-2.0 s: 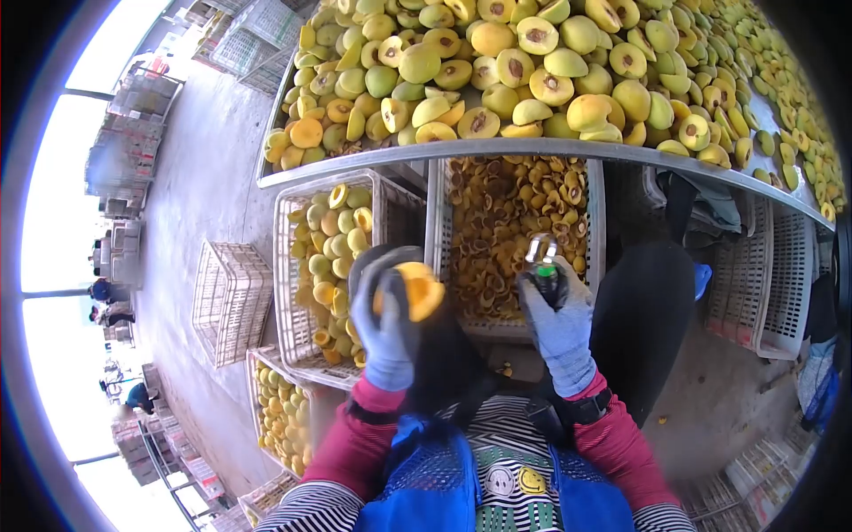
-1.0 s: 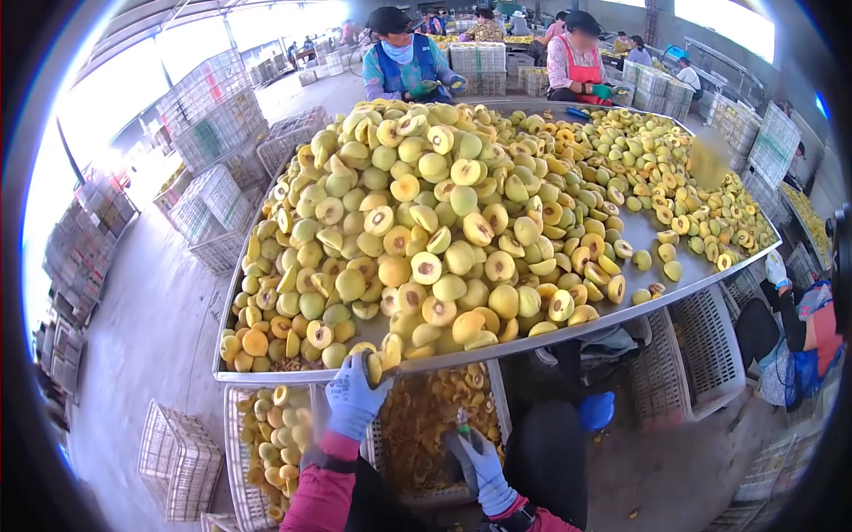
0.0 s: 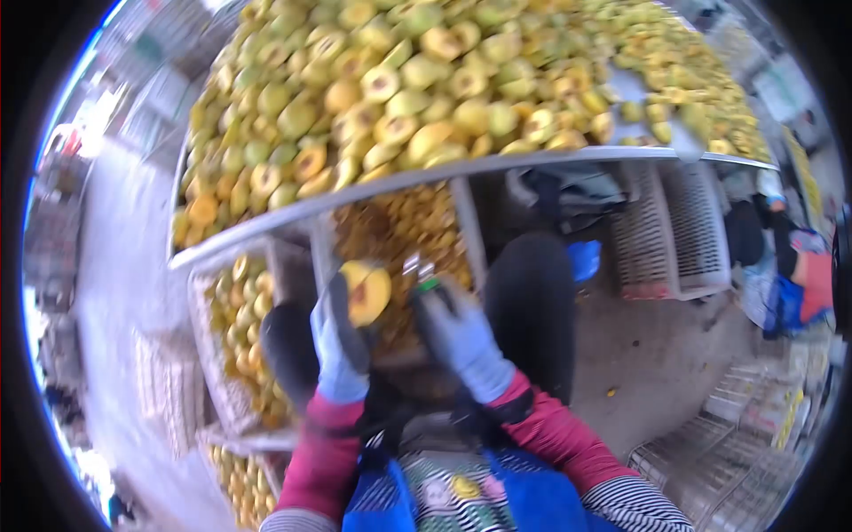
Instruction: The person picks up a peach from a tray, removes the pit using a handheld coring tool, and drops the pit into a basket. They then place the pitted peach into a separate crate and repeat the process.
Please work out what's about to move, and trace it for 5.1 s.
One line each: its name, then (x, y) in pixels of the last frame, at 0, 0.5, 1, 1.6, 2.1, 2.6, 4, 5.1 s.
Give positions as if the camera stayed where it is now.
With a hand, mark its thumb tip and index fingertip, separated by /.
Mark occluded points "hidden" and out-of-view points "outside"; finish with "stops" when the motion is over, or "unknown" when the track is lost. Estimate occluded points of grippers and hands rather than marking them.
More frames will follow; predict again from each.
green-handled coring tool: (426, 285) (404, 330) (405, 346) (387, 330) (412, 283) (391, 276) (413, 332) (397, 344)
yellow peach half: (363, 293) (378, 313) (392, 321) hidden hidden hidden hidden hidden
yellow peach half: (265, 180) (265, 180) (265, 180) (265, 180) (277, 172) (368, 298) (361, 308) (376, 321)
left hand: (329, 284)/(353, 278) (368, 304)/(372, 291) (388, 305)/(396, 291) (247, 285)/(231, 275) (294, 181)/(272, 154) (352, 277)/(372, 277) (370, 319)/(351, 291) (347, 305)/(372, 306)
right hand: (418, 306)/(421, 295) (397, 348)/(403, 329) (409, 343)/(391, 373) (392, 328)/(371, 346) (411, 285)/(396, 298) (379, 295)/(371, 285) (382, 345)/(393, 326) (400, 320)/(389, 359)

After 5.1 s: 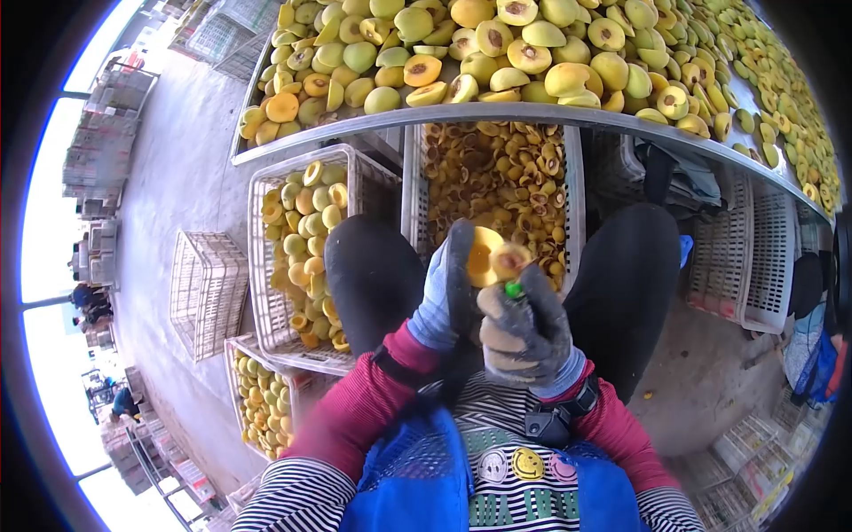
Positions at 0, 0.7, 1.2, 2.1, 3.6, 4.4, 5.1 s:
green-handled coring tool: (514, 290) (504, 236) (511, 201) (527, 256) (539, 217) (534, 240) (529, 260)
yellow peach half: (426, 94) (462, 130) (501, 173) (304, 200) hidden hidden hidden
yellow-green peach half: (382, 101) (382, 101) (382, 101) (382, 101) (499, 225) (504, 236) (452, 258)
peach pit: hidden hidden hidden hidden (494, 226) (503, 246) (525, 237)
left hand: (451, 231)/(477, 239) (452, 84)/(422, 85) (481, 156)/(484, 147) (304, 192)/(308, 185) (480, 202)/(493, 193) (490, 223)/(494, 205) (412, 228)/(446, 229)
right hand: (520, 262)/(505, 306) (509, 239)/(481, 249) (503, 218)/(506, 210) (539, 245)/(514, 267) (531, 228)/(519, 227) (505, 288)/(497, 262) (548, 252)/(525, 277)

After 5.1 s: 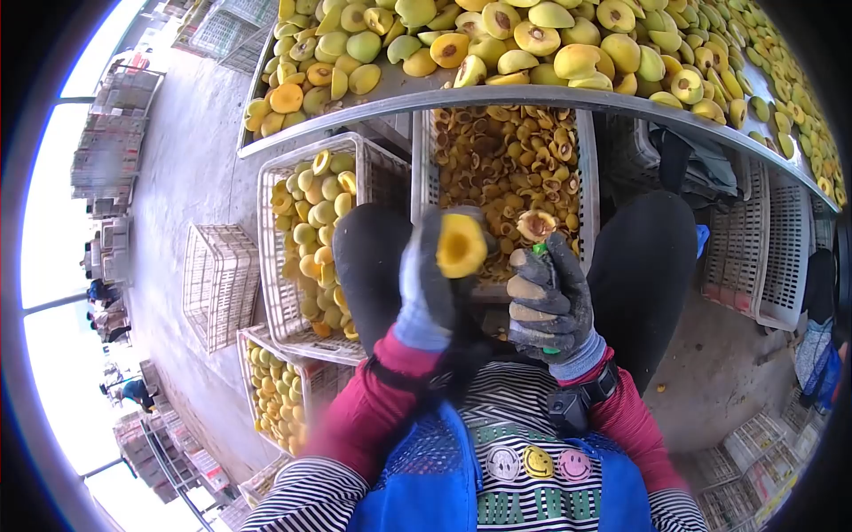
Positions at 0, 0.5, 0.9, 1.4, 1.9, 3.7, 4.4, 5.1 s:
green-handled coring tool: (539, 249) (501, 242) (546, 189) (518, 221) (511, 268) (528, 247) (516, 211) (537, 200)
orange peach half: (449, 49) (449, 49) (438, 55) (505, 189) (518, 236) hidden hidden hidden
golden peach half: (419, 63) (419, 63) (419, 63) (419, 63) (419, 63) (492, 231) hidden hidden
pale yellow peach half: (470, 72) (470, 72) (470, 72) (470, 72) (470, 72) (470, 72) (477, 66) (477, 206)
left hand: (417, 215)/(454, 216) (417, 73)/(393, 61) (446, 63)/(436, 41) (482, 166)/(495, 155) (499, 216)/(516, 209) (457, 192)/(485, 193) (491, 76)/(462, 60) (436, 178)/(479, 181)
right hand: (559, 240)/(534, 267) (508, 244)/(479, 257) (543, 199)/(517, 212) (505, 235)/(518, 227) (527, 253)/(505, 302) (539, 234)/(524, 271) (532, 206)/(505, 232) (512, 212)/(518, 195)

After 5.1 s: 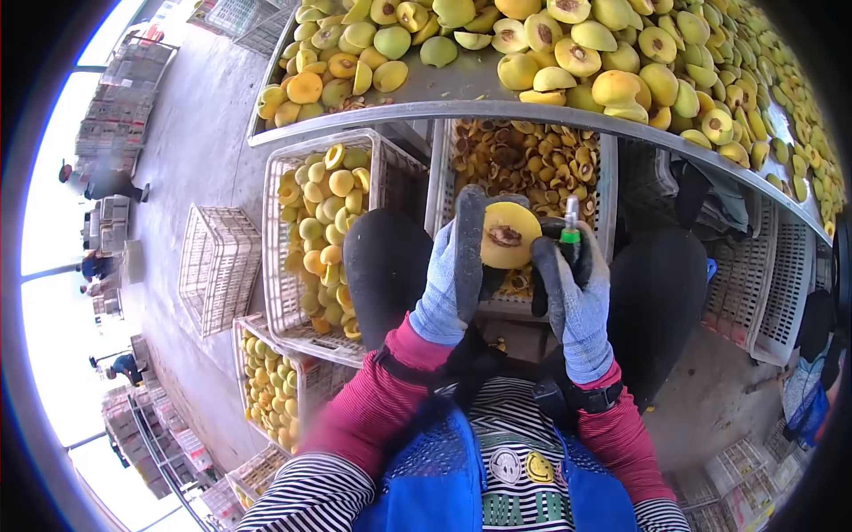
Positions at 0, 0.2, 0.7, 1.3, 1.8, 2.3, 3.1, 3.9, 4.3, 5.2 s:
green-handled coring tool: (570, 237) (537, 273) (543, 287) (543, 291) (586, 315) (557, 266) (511, 302) (529, 275) (520, 298) (537, 244)
pale yellow peach half: (507, 235) (525, 246) (536, 258) (546, 264) (535, 271) (501, 281) (471, 290) (419, 300) hidden hidden
yellow peach half: (390, 76) (390, 76) (390, 76) (390, 76) (390, 76) (390, 76) (390, 76) (390, 76) (390, 76) (411, 70)
left hand: (470, 203)/(510, 207) (488, 223)/(511, 214) (509, 249)/(511, 230) (518, 244)/(521, 231) (511, 238)/(534, 246) (469, 249)/(497, 223) (462, 256)/(464, 251) (408, 271)/(413, 254) (297, 266)/(298, 264) (422, 76)/(411, 65)
right hand: (544, 247)/(550, 228) (532, 286)/(538, 269) (532, 303)/(533, 282) (535, 305)/(532, 283) (596, 290)/(562, 340) (529, 283)/(520, 270) (509, 318)/(521, 297) (525, 281)/(543, 274) (519, 308)/(517, 316) (540, 245)/(517, 247)

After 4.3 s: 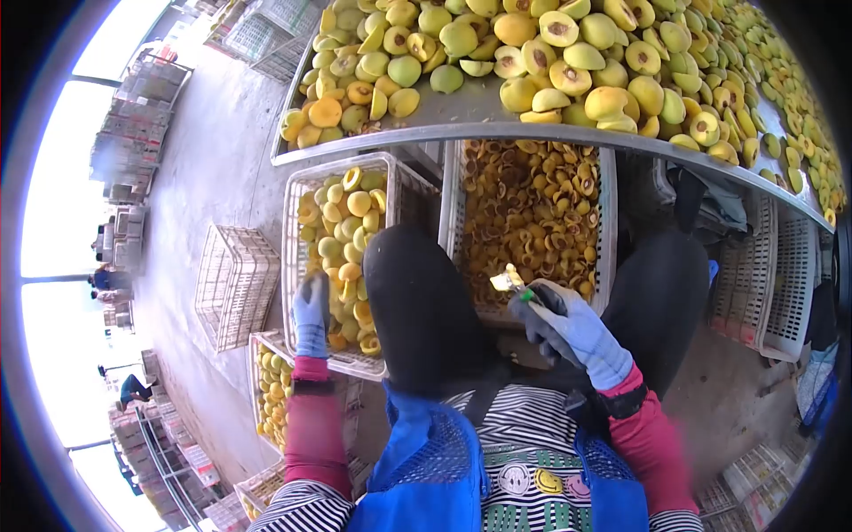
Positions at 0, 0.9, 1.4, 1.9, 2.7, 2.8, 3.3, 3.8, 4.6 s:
green-handled coring tool: (526, 295) (540, 248) (517, 240) (512, 262) (504, 271) (498, 268) (517, 216) (525, 260) (522, 289)
yellow peach half: (403, 102) (423, 96) (492, 216) (512, 238) (334, 208) hidden hidden hidden hidden
yellow peach half: hidden hidden (380, 109) (380, 109) (380, 109) (380, 109) (500, 194) (521, 234) (357, 254)
left hand: (318, 278)/(319, 277) (432, 102)/(422, 92) (464, 190)/(495, 189) (492, 235)/(497, 215) (343, 206)/(334, 202) (365, 121)/(348, 120) (484, 176)/(486, 166) (498, 213)/(505, 202) (364, 250)/(355, 236)
right hand: (525, 304)/(524, 313) (542, 247)/(522, 253) (507, 249)/(515, 249) (513, 276)/(499, 284) (518, 267)/(490, 284) (509, 266)/(482, 279) (506, 241)/(511, 229) (517, 273)/(522, 256) (537, 276)/(520, 306)

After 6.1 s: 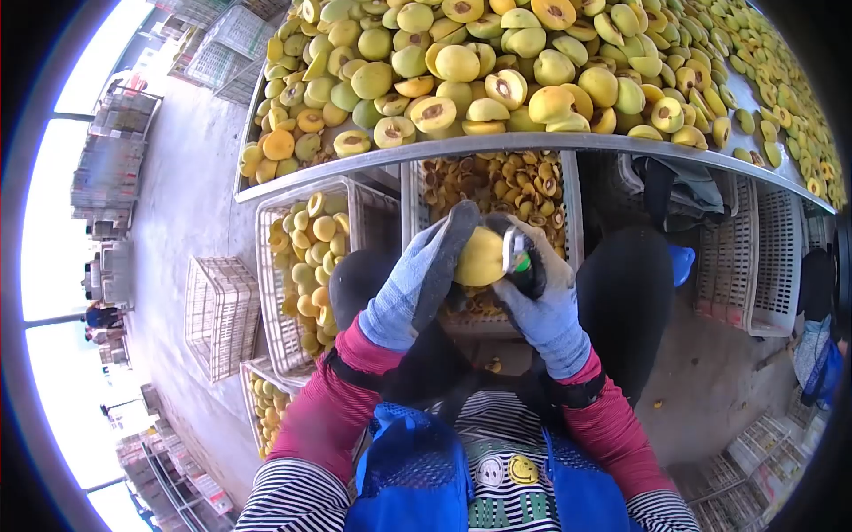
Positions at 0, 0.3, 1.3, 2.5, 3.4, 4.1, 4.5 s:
green-handled coring tool: (520, 262) (497, 276) (503, 307) (488, 315) (476, 303) (528, 281) (503, 333)
yellow peach half: (479, 257) (456, 272) (482, 282) (486, 298) hidden hidden hidden
pale yellow peach half: (433, 113) (433, 113) (433, 113) (433, 113) (430, 112) (488, 267) (481, 291)
left hand: (477, 238)/(483, 221) (423, 252)/(450, 238) (471, 281)/(475, 255) (477, 291)/(483, 264) (449, 134)/(415, 105) (484, 290)/(487, 235) (429, 276)/(474, 260)
right hand: (488, 276)/(507, 222) (485, 287)/(482, 287) (493, 320)/(491, 309) (496, 327)/(479, 345) (484, 314)/(461, 320) (505, 289)/(499, 292) (497, 333)/(510, 318)

